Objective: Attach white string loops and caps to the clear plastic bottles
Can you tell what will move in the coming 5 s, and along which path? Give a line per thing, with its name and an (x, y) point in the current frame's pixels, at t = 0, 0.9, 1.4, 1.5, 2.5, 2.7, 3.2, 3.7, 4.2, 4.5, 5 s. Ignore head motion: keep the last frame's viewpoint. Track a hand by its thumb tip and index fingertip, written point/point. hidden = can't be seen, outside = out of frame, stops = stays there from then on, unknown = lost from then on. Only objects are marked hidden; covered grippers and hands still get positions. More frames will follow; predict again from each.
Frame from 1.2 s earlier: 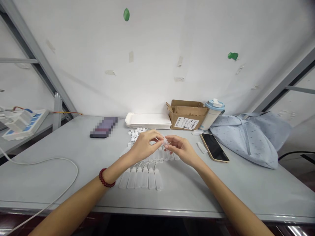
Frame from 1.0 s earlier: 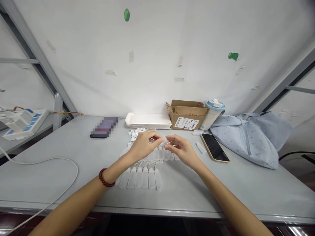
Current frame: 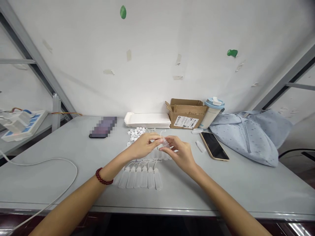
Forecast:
clear plastic bottle: (166, 144) (166, 145) (166, 148) (165, 148) (163, 175) stops
clear plastic bottle: (200, 146) (200, 146) (200, 146) (200, 146) (200, 146) (200, 146) (200, 146) (199, 144) (187, 137) (174, 141) (163, 144)
white cap with string loop: (163, 140) (163, 139) (164, 141) (164, 140) hidden hidden (160, 167) stops
white cap with string loop: hidden hidden hidden hidden hidden hidden hidden (149, 130) (145, 126) (156, 136) (160, 141)
left hand: (163, 139)/(166, 147) (162, 138)/(162, 142) (167, 152)/(169, 142) (167, 152)/(168, 142) (164, 183)/(162, 175) (165, 184)/(162, 176) (147, 132)/(148, 133) (146, 133)/(149, 136) (146, 126)/(144, 126) (157, 133)/(157, 131) (161, 138)/(161, 138)
right hand: (160, 148)/(163, 141) (164, 144)/(164, 140) (164, 142)/(165, 142) (164, 143)/(166, 142) (169, 178)/(170, 179) (168, 180)/(169, 180) (198, 137)/(197, 139) (197, 145)/(198, 143) (181, 136)/(180, 134) (169, 142)/(168, 138) (164, 147)/(160, 142)

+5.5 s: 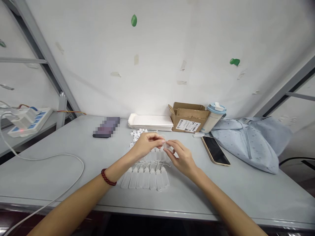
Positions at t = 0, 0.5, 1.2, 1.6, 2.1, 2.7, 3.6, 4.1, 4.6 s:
clear plastic bottle: (169, 146) (170, 146) (168, 147) (168, 145) (169, 145) (170, 144) (169, 147) (169, 147) (171, 155)
left hand: (165, 141)/(165, 143) (167, 143)/(170, 143) (167, 144)/(171, 145) (167, 145)/(171, 142) (168, 144)/(171, 144) (167, 142)/(167, 136) (168, 141)/(168, 143) (164, 141)/(165, 134) (173, 160)/(173, 150)
right hand: (167, 150)/(164, 144) (168, 149)/(165, 143) (167, 149)/(165, 144) (167, 149)/(165, 143) (166, 148)/(167, 142) (169, 147)/(168, 137) (166, 148)/(169, 145) (168, 145)/(169, 141) (169, 146)/(172, 147)

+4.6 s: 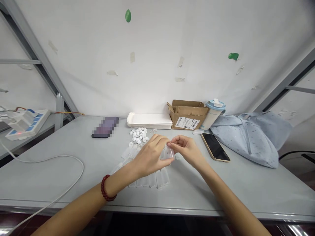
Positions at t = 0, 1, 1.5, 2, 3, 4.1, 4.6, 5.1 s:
clear plastic bottle: (170, 153) (171, 176) stops
clear plastic bottle: (197, 132) (197, 132) (196, 133) (196, 133) (179, 135) (167, 143) (167, 144) (169, 144)
white cap with string loop: (168, 144) (170, 159) (171, 167) stops
white cap with string loop: hidden hidden hidden (154, 129) (159, 134) (163, 137) (164, 139) (168, 138)
left hand: (172, 158)/(172, 148) (175, 191)/(170, 176) (153, 140)/(156, 141) (151, 134)/(156, 134) (162, 139)/(161, 137) (164, 138)/(163, 138) (165, 140)/(166, 144) (167, 148)/(171, 136)
right hand: (167, 144)/(171, 145) (176, 177)/(178, 180) (181, 141)/(181, 145) (200, 137)/(192, 132) (177, 136)/(177, 132) (168, 148)/(172, 145) (166, 148)/(166, 139) (169, 141)/(169, 139)

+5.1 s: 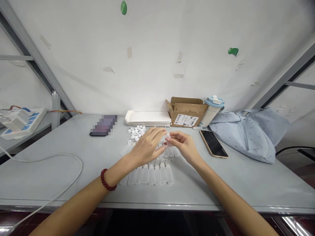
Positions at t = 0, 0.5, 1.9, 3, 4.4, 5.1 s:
clear plastic bottle: (168, 141) (173, 155) (175, 171) hidden hidden hidden
clear plastic bottle: (197, 128) (197, 128) (197, 128) (197, 130) (166, 141) (167, 141)
white cap with string loop: (167, 136) (172, 147) hidden hidden hidden hidden
white cap with string loop: hidden hidden hidden (153, 128) (161, 138) (163, 138)
left hand: (165, 145)/(169, 134) (173, 162)/(176, 152) (177, 183)/(175, 172) (150, 131)/(154, 134) (160, 138)/(162, 138) (163, 138)/(165, 141)
right hand: (168, 138)/(168, 136) (172, 149)/(173, 152) (179, 168)/(180, 171) (199, 133)/(193, 129) (163, 145)/(163, 134) (165, 143)/(163, 138)

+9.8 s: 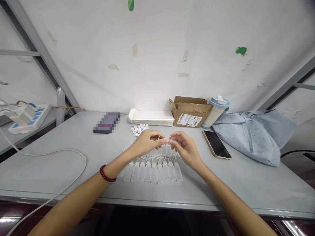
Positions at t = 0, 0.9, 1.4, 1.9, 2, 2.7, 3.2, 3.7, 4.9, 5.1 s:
clear plastic bottle: (172, 142) (173, 140) (175, 138) (174, 139) (174, 139) (171, 142) (171, 140) (179, 131) (176, 131) (176, 131)
white cap with string loop: (165, 140) (164, 138) (166, 137) (166, 138) (166, 138) (165, 140) (165, 138) (174, 129) (171, 129) (171, 129)
left hand: (168, 141)/(166, 144) (168, 138)/(164, 145) (167, 139)/(167, 141) (167, 139)/(166, 144) (167, 139)/(166, 143) (167, 142)/(163, 145) (162, 139)/(161, 138) (144, 134)/(148, 135) (149, 134)/(150, 133) (151, 133)/(151, 133)
right hand: (170, 141)/(171, 137) (169, 143)/(170, 137) (172, 140)/(170, 137) (172, 140)/(169, 139) (172, 140)/(169, 139) (171, 138)/(168, 143) (173, 134)/(173, 142) (184, 131)/(180, 128) (182, 133)/(183, 136) (180, 141)/(188, 149)

